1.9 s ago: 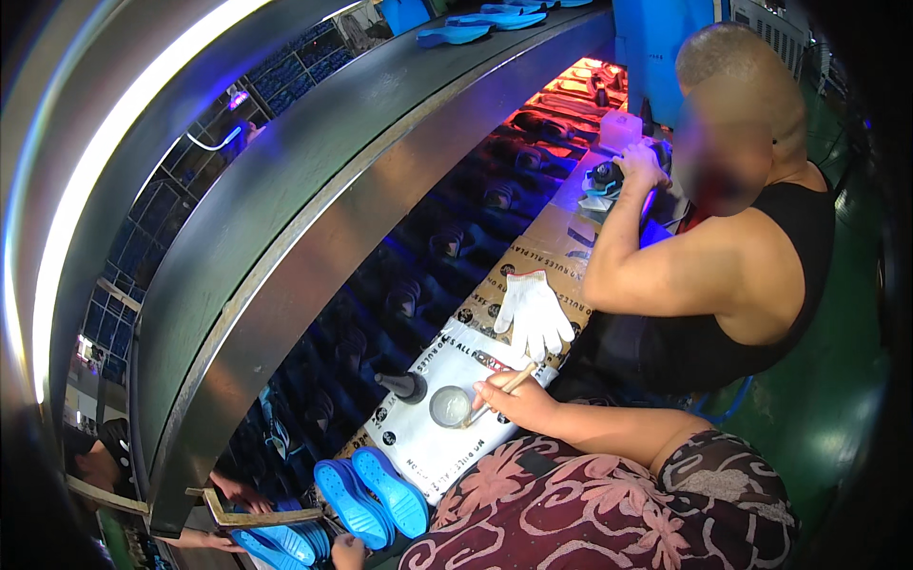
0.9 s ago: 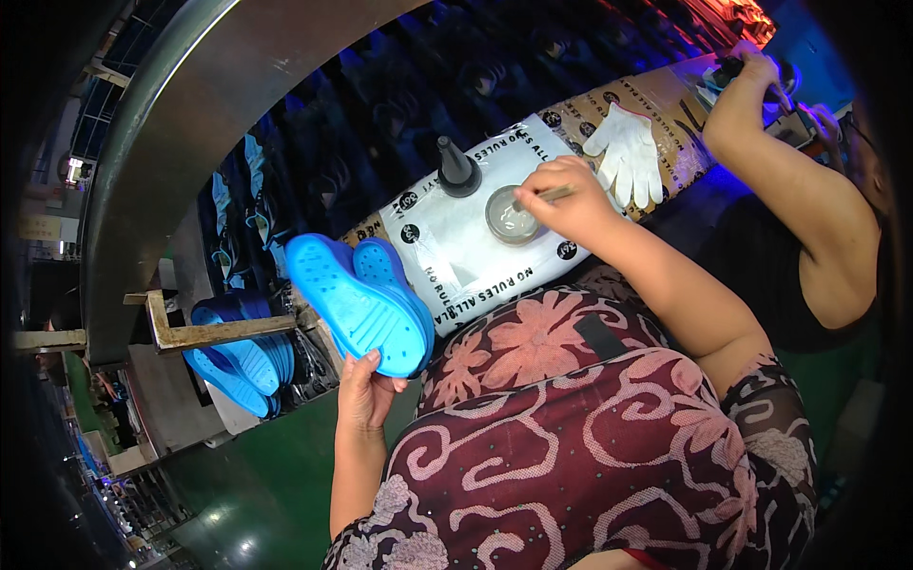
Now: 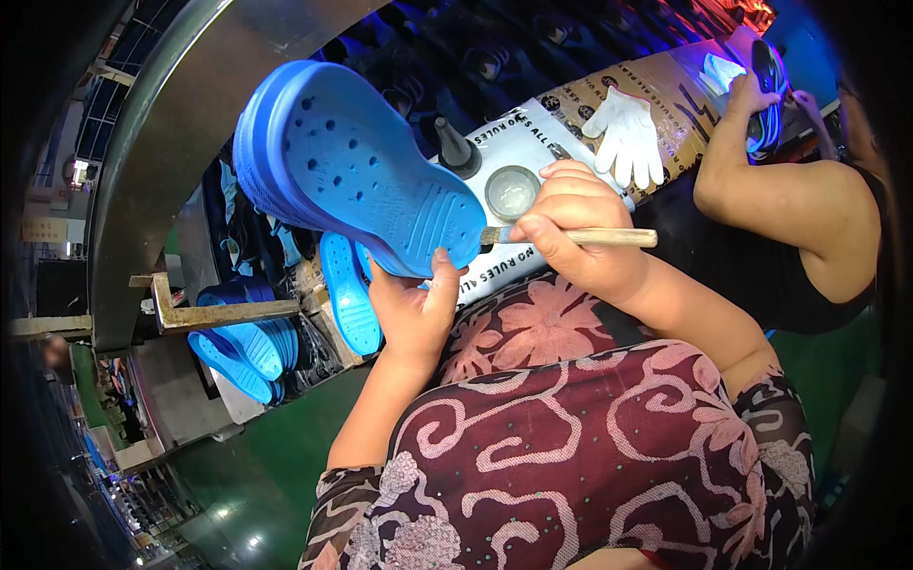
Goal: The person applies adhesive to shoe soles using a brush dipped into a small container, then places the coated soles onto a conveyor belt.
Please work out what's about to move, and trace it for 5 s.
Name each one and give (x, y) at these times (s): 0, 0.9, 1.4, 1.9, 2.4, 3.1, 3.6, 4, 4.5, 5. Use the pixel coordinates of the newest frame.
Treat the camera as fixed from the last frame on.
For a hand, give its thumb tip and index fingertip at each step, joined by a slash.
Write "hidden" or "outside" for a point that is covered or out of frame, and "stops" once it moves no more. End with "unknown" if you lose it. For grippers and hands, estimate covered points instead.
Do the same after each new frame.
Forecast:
wooden-handled glue brush: (571, 237) (587, 231) (587, 230) (629, 259) (657, 216) (664, 206) (629, 206) (624, 207) (592, 222) (579, 245)
blue shoe sole: (368, 178) (384, 174) (402, 209) (490, 207) (461, 121) hidden hidden hidden hidden hidden
blue shoe sole: (398, 288) (398, 288) (398, 288) (398, 288) (398, 288) (398, 288) (398, 277) (400, 266) (385, 194) (386, 192)
left hand: (446, 251)/(411, 225) (459, 249)/(428, 222) (465, 241)/(456, 212) (470, 234)/(457, 208) (507, 203)/(481, 127) (511, 118)/(511, 97) (393, 301)/(373, 296) (410, 300)/(416, 291) (463, 247)/(440, 224) (467, 251)/(448, 226)
right hand: (522, 228)/(533, 232) (539, 225)/(550, 231) (537, 215)/(545, 227) (533, 224)/(555, 230) (628, 187)/(631, 211) (644, 184)/(637, 205) (601, 190)/(594, 212) (598, 185)/(590, 214) (550, 207)/(557, 226) (534, 235)/(551, 240)

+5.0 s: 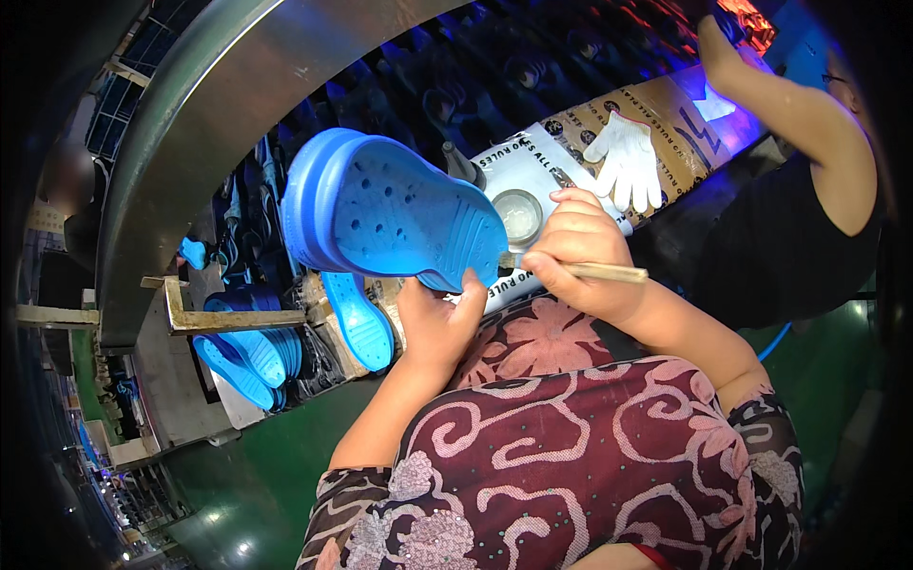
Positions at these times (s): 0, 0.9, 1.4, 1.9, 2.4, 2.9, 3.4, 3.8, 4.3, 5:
wooden-handled glue brush: (573, 268) (590, 261) (623, 237) (643, 236) (633, 229) (600, 228) (584, 227) (564, 261) (575, 264) (590, 255)
blue shoe sole: (395, 214) (385, 231) (342, 175) hidden hidden hidden hidden hidden hidden hidden
blue shoe sole: (357, 319) (357, 319) (357, 319) (357, 319) (357, 319) (349, 283) (375, 224) (387, 206) (382, 202) (374, 196)
left hand: (469, 272)/(451, 247) (462, 270)/(449, 247) (451, 249)/(411, 208) outside (406, 199)/(388, 172) (353, 322)/(359, 327) (435, 281)/(420, 261) (450, 276)/(437, 253) (452, 270)/(439, 252) (451, 252)/(439, 237)
right hand: (531, 258)/(547, 263) (535, 256)/(548, 264) (583, 216)/(585, 241) (616, 212)/(613, 234) (611, 208)/(604, 233) (571, 215)/(566, 239) (558, 206)/(550, 238) (525, 254)/(536, 263) (534, 257)/(541, 263) (547, 244)/(552, 263)

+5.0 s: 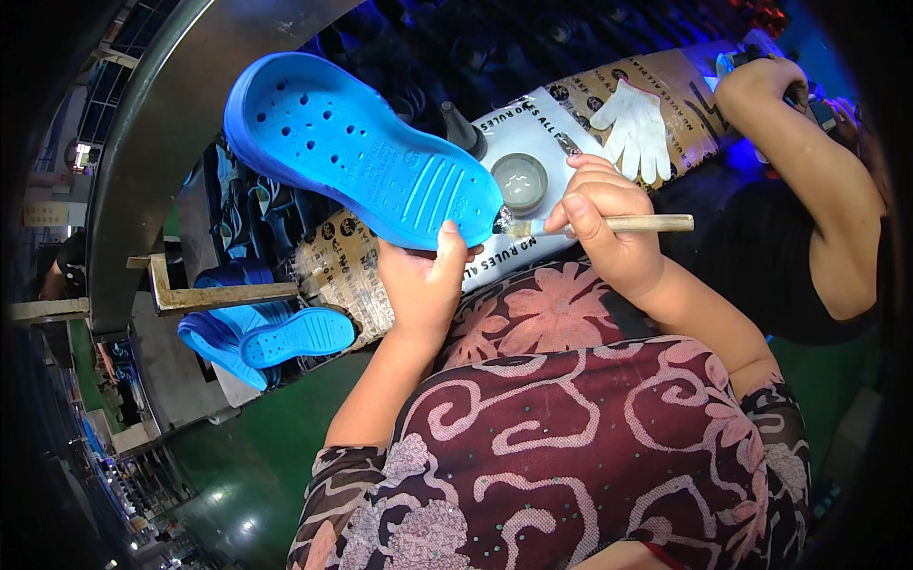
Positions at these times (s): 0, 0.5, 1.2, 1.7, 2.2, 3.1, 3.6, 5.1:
wooden-handled glue brush: (602, 224) (583, 234) (616, 221) (684, 221) (668, 204) (499, 200) (369, 257) hidden
blue shoe sole: (365, 157) (367, 147) (376, 135) (682, 47) hidden hidden hidden hidden
blue shoe sole: (297, 336) (297, 336) (297, 336) (297, 336) (297, 336) (302, 338) (227, 307) (323, 360)
stack of blue shoe soles: (254, 316) (254, 316) (254, 316) (254, 316) (254, 316) (254, 316) (254, 316) (319, 332)
stack of blue shoe soles: hidden hidden hidden hidden hidden (243, 344) (234, 351) (310, 417)
blue shoe sole: (220, 352) (220, 352) (220, 352) (220, 352) (220, 352) (220, 352) (214, 355) (294, 421)
left hand: (450, 218)/(437, 202) (461, 225)/(443, 201) (464, 218)/(445, 197) (634, 153)/(600, 93) outside (326, 351)/(327, 354) (235, 328)/(217, 330) (324, 408)/(319, 394)
right hand: (556, 210)/(560, 231) (544, 217)/(553, 231) (573, 198)/(579, 219) (637, 189)/(634, 212) (646, 178)/(637, 200) (466, 185)/(484, 212) (338, 263)/(367, 273) (339, 363)/(337, 305)

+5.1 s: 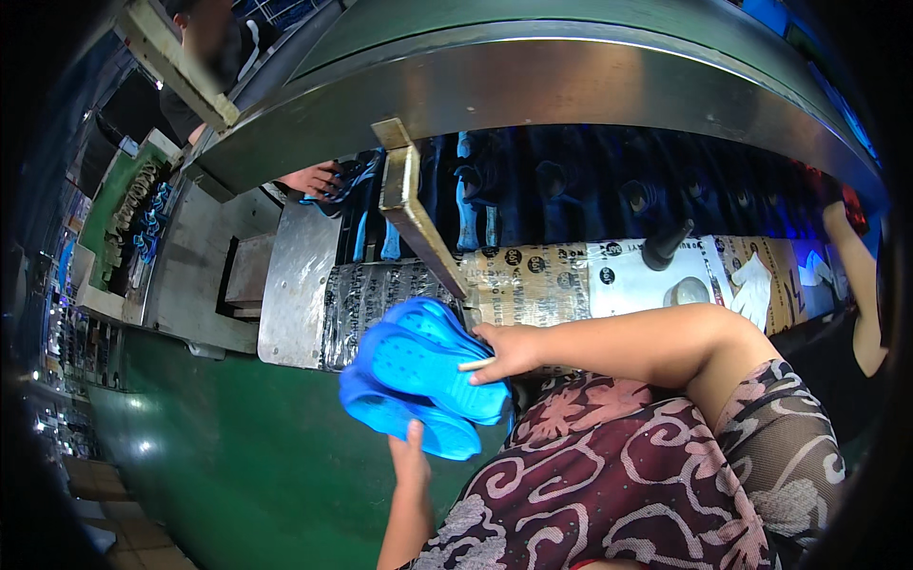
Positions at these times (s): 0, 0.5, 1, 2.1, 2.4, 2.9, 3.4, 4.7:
wooden-handled glue brush: hidden (585, 335) (744, 297) (734, 307) (715, 295) (729, 292) (750, 317) (737, 332)
blue shoe sole: (435, 370) (536, 320) (540, 286) (534, 290) (529, 295) (566, 309) (600, 215) (611, 238)
stack of blue shoe soles: (445, 342) (550, 312) (583, 305) stops
stack of blue shoe soles: (392, 422) (486, 349) (509, 280) (533, 267) stops
blue shoe sole: (407, 420) (525, 353) (565, 272) (673, 276) stops
left hand: (415, 419)/(397, 401) (489, 350)/(463, 328) (485, 320)/(450, 298) (528, 332)/(513, 308) (521, 327)/(506, 308) (588, 362)/(566, 330) (650, 307)/(625, 267) (665, 317)/(667, 290)
right hand: (473, 382)/(479, 327) (593, 366)/(583, 325) (754, 275)/(727, 284) (729, 292)/(713, 303) (707, 285)/(700, 297) (718, 276)/(709, 291) (747, 299)/(728, 309) (719, 318)/(718, 327)

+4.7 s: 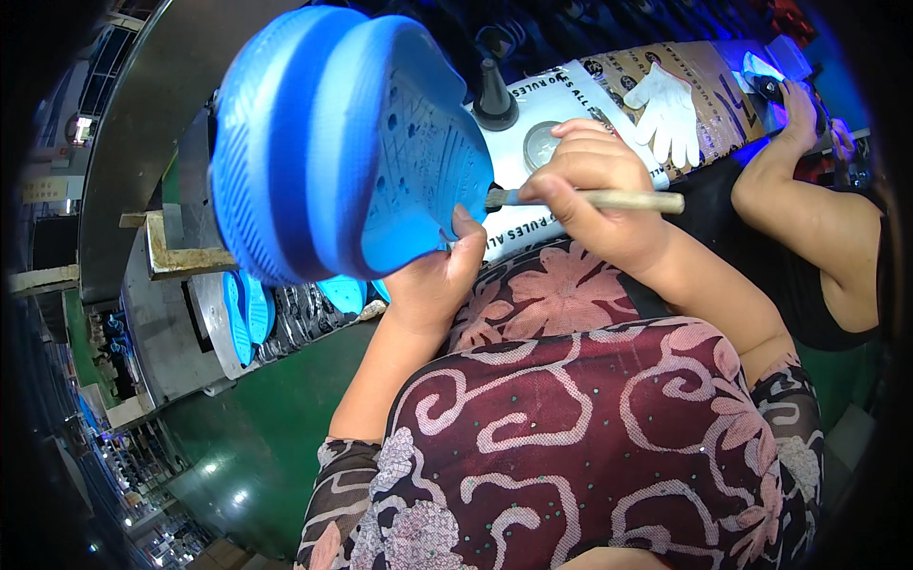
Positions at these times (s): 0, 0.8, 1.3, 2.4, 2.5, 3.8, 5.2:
wooden-handled glue brush: (585, 198) (642, 174) (720, 180) (645, 172) (647, 175) (599, 208) (611, 214)
blue shoe sole: (357, 150) (353, 103) outside hidden hidden hidden hidden
blue shoe sole: (344, 292) (344, 292) (344, 292) (344, 292) (344, 292) (388, 120) (383, 107)
left hand: (462, 210)/(432, 182) (446, 198)/(421, 170) unknown
right hand: (530, 190)/(548, 198) (585, 151)/(600, 171) (671, 142)/(659, 167) (620, 153)/(607, 177) (625, 152)/(611, 177) (548, 196)/(563, 205) (562, 192)/(578, 207)

